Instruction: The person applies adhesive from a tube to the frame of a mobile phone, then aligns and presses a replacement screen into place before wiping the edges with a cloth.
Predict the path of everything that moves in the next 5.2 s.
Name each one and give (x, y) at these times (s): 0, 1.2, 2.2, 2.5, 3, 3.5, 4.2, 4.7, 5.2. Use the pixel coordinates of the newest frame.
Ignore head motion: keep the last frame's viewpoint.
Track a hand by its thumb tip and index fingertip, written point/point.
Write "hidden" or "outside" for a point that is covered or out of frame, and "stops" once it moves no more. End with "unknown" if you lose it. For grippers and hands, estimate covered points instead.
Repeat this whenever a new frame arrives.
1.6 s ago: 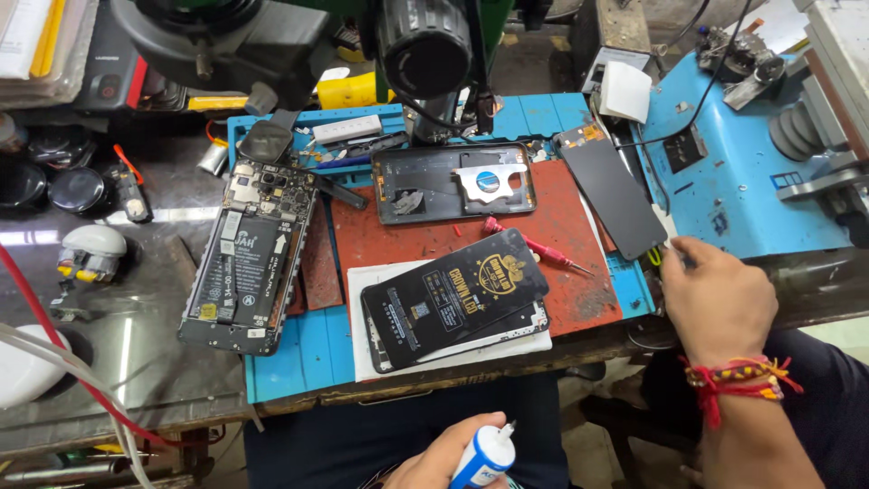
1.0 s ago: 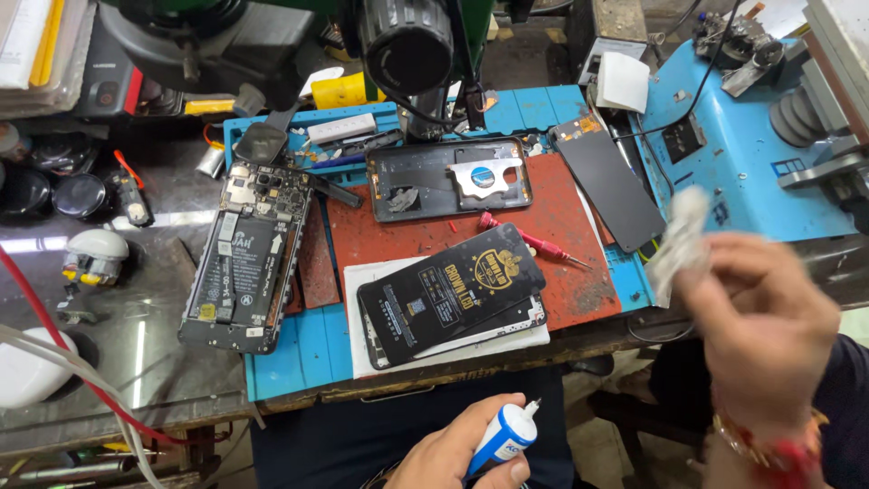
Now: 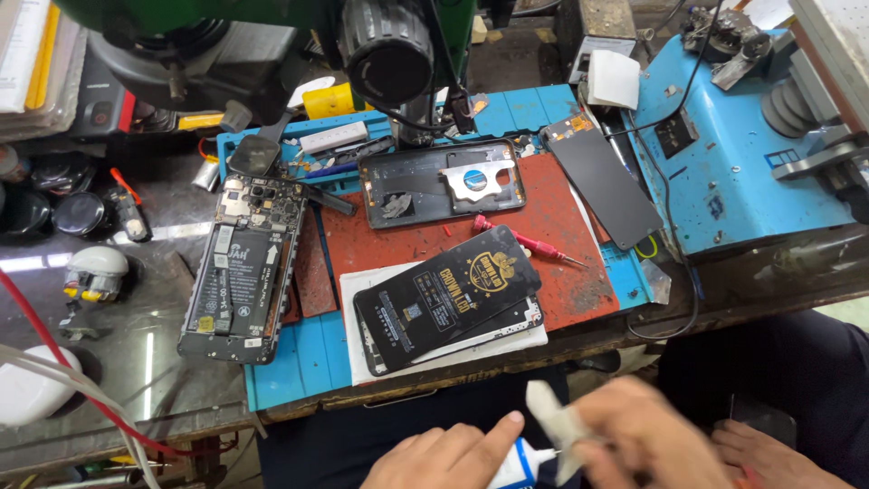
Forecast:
blue and white glue tube: (516, 467) (559, 394) (419, 337) (416, 340) (412, 342) (412, 343) (402, 342) (390, 327) (386, 313)
small white cloth: (557, 424) (621, 290) stops
left hand: (488, 464)/(506, 411) (485, 470)/(440, 400) (383, 400)/(285, 342) (381, 397)/(289, 342) (380, 396)/(291, 340) (379, 397)/(293, 342) (378, 396)/(288, 341) stops
right hand: (578, 423)/(607, 428) (600, 374)/(581, 352) (450, 325)/(428, 298) (447, 329)/(424, 300) (446, 327)/(421, 306) (452, 314)/(419, 308) (435, 318)/(410, 305) (414, 310)/(402, 289) (409, 297)/(397, 276)

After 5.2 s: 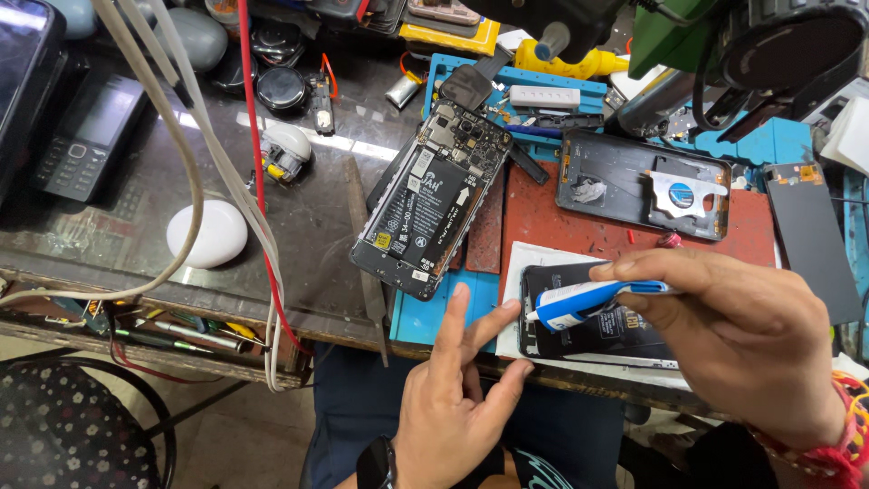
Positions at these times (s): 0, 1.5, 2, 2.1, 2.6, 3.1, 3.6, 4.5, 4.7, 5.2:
blue and white glue tube: (592, 299) (590, 265) (591, 254) (593, 251) (801, 256) outside (822, 464) (624, 417) (614, 423) (611, 421)
black replacement screen with gold logo: (611, 322) (611, 322) (611, 322) (611, 322) (611, 322) (558, 300) (549, 286) (740, 336) stops
left hand: (522, 375)/(454, 282) (523, 378)/(453, 284) (522, 377)/(454, 282) (521, 377)/(454, 283) (525, 384)/(475, 287) (703, 366)/(783, 253) (680, 362)/(756, 248) (704, 371)/(766, 234) stops
right hand: (629, 293)/(624, 266) (627, 258)/(624, 230) (623, 250)/(626, 220) (622, 248)/(628, 216) (867, 260)/(860, 243) outside outside/(862, 451) (645, 417)/(668, 401) (634, 433)/(665, 424) (634, 437)/(664, 426)

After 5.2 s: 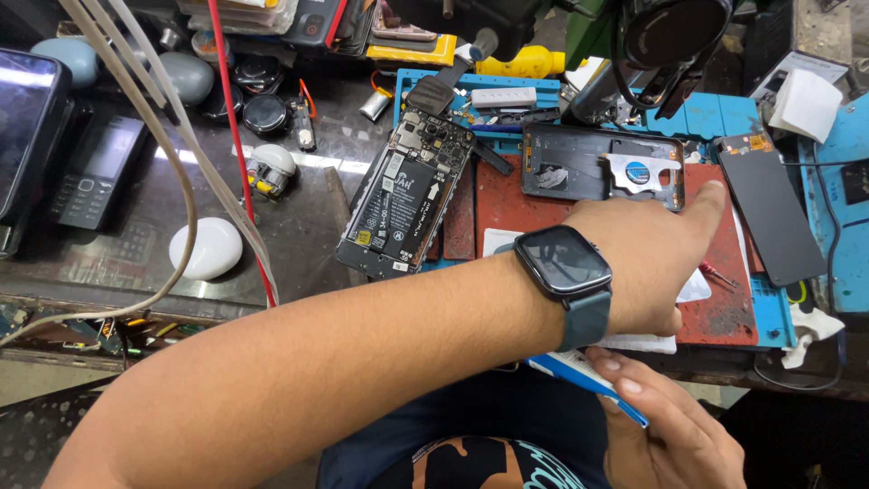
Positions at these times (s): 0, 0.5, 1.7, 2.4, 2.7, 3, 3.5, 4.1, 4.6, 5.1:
blue and white glue tube: (584, 378) (593, 375) (613, 371) (630, 369) (637, 369) (645, 369) (652, 370) (666, 372) (678, 375) (691, 375)
right hand: (607, 391)/(631, 375) (616, 375)/(633, 364) (638, 372)/(656, 363) (663, 378)/(677, 363) (669, 374)/(676, 363) (674, 374)/(688, 362) (681, 376)/(696, 358) (693, 382)/(710, 364) (709, 378)/(719, 367) (723, 381)/(740, 373)

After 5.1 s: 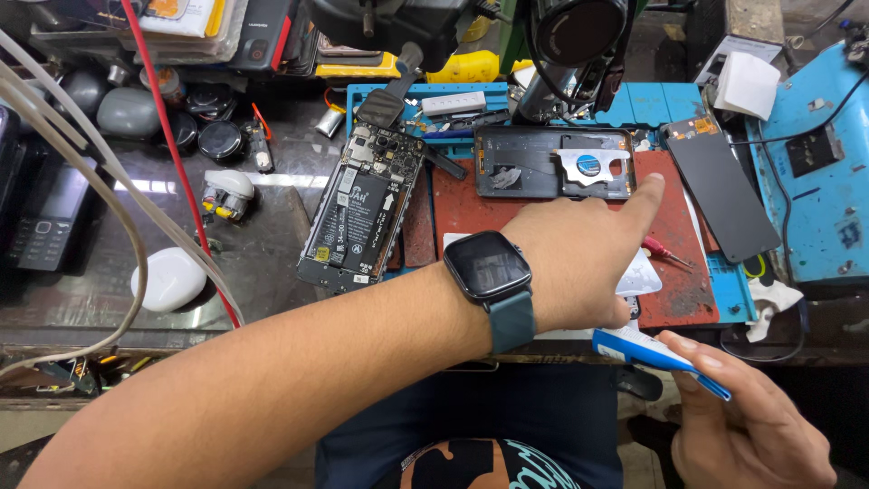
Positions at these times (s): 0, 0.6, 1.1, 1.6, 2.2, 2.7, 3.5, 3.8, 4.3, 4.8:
blue and white glue tube: (654, 356) (672, 354) (685, 351) (699, 351) (720, 350) (728, 349) (731, 338) (727, 331) (757, 319) (787, 312)
black replacement screen with gold logo: (641, 277) (639, 277) (639, 276) (636, 276) (636, 276) (636, 276) (636, 278) (635, 277) (636, 286) (626, 292)
left hand: (614, 317)/(648, 173) (615, 318)/(647, 171) (618, 314)/(652, 172) (613, 317)/(648, 173) (615, 311)/(649, 171) (613, 310)/(650, 169) (615, 313)/(651, 173) (616, 313)/(652, 172) (614, 320)/(658, 178) (599, 338)/(670, 208)
right hand: (685, 358)/(698, 349) (703, 365)/(721, 352) (717, 362)/(731, 352) (730, 364)/(747, 354) (749, 373)/(766, 354) (757, 374)/(775, 353) (762, 356)/(778, 340) (761, 345)/(774, 328) (784, 333)/(787, 320) (821, 331)/(826, 327)

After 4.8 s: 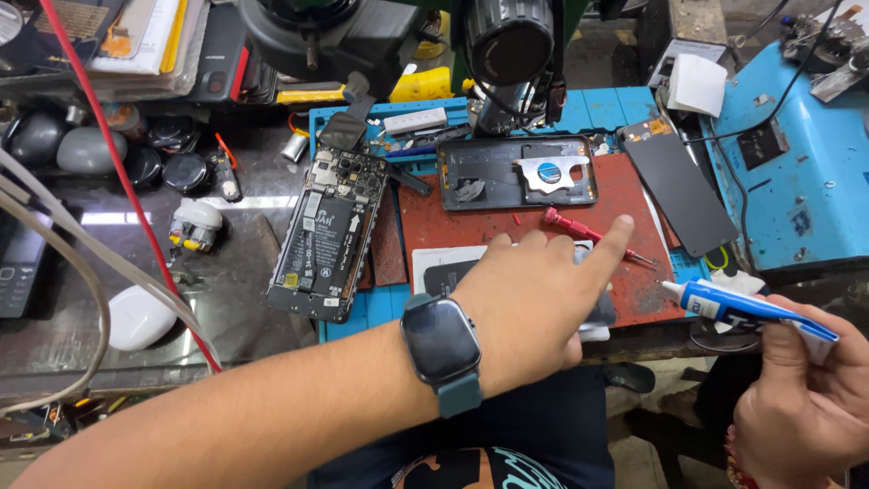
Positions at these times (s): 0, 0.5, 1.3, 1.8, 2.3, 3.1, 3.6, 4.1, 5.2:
blue and white glue tube: (747, 311) (744, 283) (533, 263) (535, 265) (541, 262) (563, 262) (578, 262) (592, 260) (629, 256)
black replacement screen with gold logo: (592, 302) (514, 298) (520, 305) stops
left hand: (566, 350)/(621, 221) (563, 358)/(606, 223) (471, 396)/(402, 269) (470, 394)/(398, 268) (468, 392)/(404, 269) (469, 392)/(399, 272) stops
right hand: (778, 328)/(782, 324) (792, 304)/(788, 298) (558, 266)/(569, 239) (562, 272)/(573, 246) (566, 264)/(577, 237) (591, 260)/(598, 240) (606, 266)/(619, 248) (619, 260)/(631, 244) (654, 252)/(669, 242)

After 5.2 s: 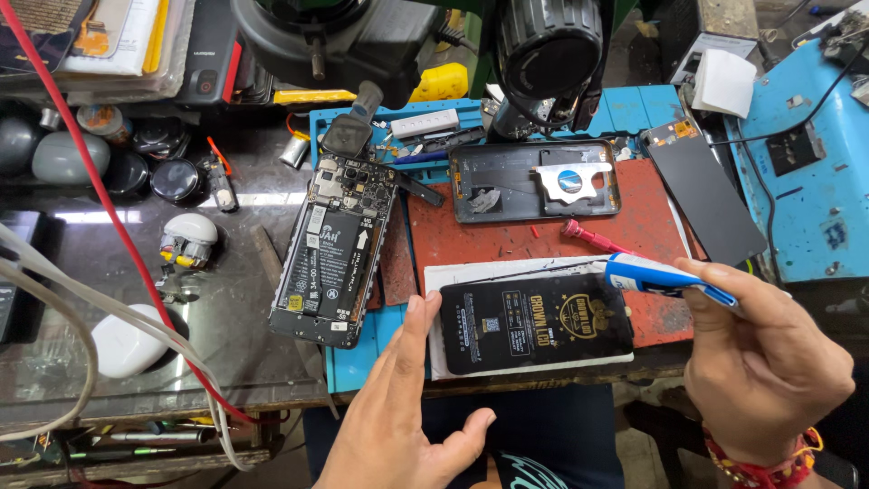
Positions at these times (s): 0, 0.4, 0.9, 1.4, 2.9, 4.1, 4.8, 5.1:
blue and white glue tube: (663, 278) (677, 277) (688, 278) (770, 290) (769, 262) (714, 250) (711, 237) (720, 231)
black replacement screen with gold logo: (536, 322) (536, 322) (536, 322) (536, 322) (575, 317) (551, 317) stops
right hand: (691, 275)/(708, 264) (707, 279)/(726, 267) (721, 286)/(739, 269) (810, 290)/(789, 290) (817, 257)/(814, 239) (727, 248)/(727, 214) (728, 235)/(731, 201) (737, 227)/(743, 191)

